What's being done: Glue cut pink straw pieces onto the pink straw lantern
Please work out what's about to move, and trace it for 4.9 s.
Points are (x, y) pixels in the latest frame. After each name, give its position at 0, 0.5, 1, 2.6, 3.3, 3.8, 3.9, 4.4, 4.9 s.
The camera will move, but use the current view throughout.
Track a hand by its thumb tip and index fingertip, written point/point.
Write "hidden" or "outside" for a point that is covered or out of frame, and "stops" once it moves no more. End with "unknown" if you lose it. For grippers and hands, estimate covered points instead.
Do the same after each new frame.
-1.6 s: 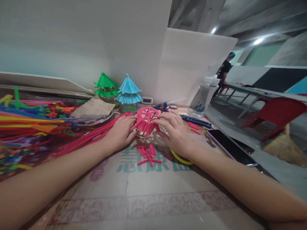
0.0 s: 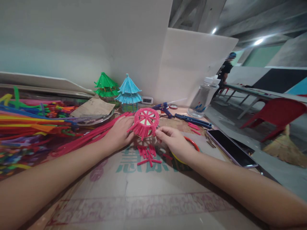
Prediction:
left hand: (135, 131)/(140, 123) (138, 131)/(140, 124) (138, 131)/(140, 124) (138, 131)/(135, 131) (139, 131)/(134, 132) (139, 131)/(136, 130) (139, 131)/(137, 129) stops
right hand: (153, 130)/(158, 140) (152, 132)/(157, 142) (152, 131)/(156, 142) (162, 129)/(161, 130) unknown

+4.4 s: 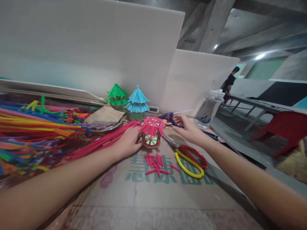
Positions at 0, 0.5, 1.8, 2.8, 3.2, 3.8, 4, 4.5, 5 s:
blue hot glue gun: (168, 117) (166, 116) (180, 142) stops
left hand: (146, 139)/(145, 136) (145, 139)/(145, 135) (143, 135)/(144, 129) stops
right hand: (173, 126)/(172, 119) (164, 122)/(166, 123) (170, 146)/(178, 148) (170, 146)/(177, 147) (169, 147)/(176, 148) (168, 147)/(177, 149) (168, 146)/(177, 148) (169, 146)/(178, 147) (171, 146)/(175, 146)

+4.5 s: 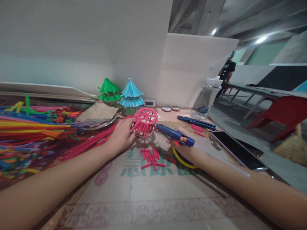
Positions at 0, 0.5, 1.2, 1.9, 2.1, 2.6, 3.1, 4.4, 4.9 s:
blue hot glue gun: (175, 135) (175, 135) (175, 135) (175, 135) (174, 135) (174, 137) (173, 137) (164, 110) (163, 110)
left hand: (138, 130)/(139, 126) (138, 130)/(139, 125) (139, 131)/(139, 126) (139, 131)/(139, 126) (139, 131)/(139, 126) (138, 131)/(139, 126) (139, 131)/(138, 126) (144, 134)/(141, 128) (144, 134)/(140, 128)
right hand: (165, 139)/(174, 140) (167, 139)/(170, 139) (166, 139)/(167, 134) (166, 139)/(168, 134) (165, 139)/(168, 134) (165, 141)/(168, 134) (165, 142)/(167, 135) (171, 118)/(171, 114) (160, 169)/(161, 170)

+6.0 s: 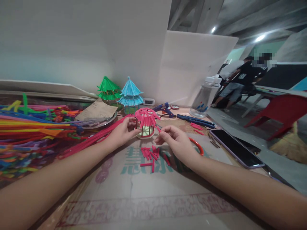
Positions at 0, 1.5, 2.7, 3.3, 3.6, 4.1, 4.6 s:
pink straw lantern: (146, 123) (147, 128) (147, 131) stops
left hand: (141, 129)/(138, 121) (143, 133)/(145, 127) (140, 134)/(145, 128) (145, 141)/(147, 127) (147, 146)/(149, 132) stops
right hand: (158, 131)/(160, 135) (161, 137)/(162, 141) (154, 137)/(151, 128) (155, 136)/(152, 127) (154, 136)/(153, 128) (156, 136)/(152, 128) (157, 139)/(152, 128)

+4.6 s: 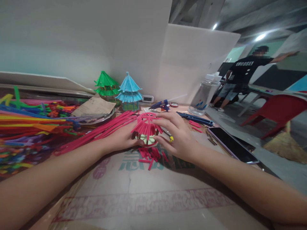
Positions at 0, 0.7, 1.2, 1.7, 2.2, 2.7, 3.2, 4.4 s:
pink straw lantern: (146, 129) (146, 124) (146, 124) (145, 124) (147, 125) (147, 124) (146, 124) (142, 119)
blue hot glue gun: (162, 105) (162, 105) (162, 105) (162, 105) (162, 105) (162, 105) (162, 105) (179, 119)
left hand: (144, 141)/(147, 127) (144, 133)/(146, 120) (143, 132)/(142, 131) (144, 133)/(146, 126) (143, 133)/(142, 131) (144, 131)/(143, 127) (143, 131)/(143, 126) (137, 126)/(138, 120)
right hand: (155, 136)/(151, 125) (166, 123)/(165, 122) (164, 129)/(163, 127) (163, 129)/(162, 128) (164, 129)/(162, 127) (164, 130)/(162, 128) (172, 112)/(170, 110) (171, 122)/(168, 124)

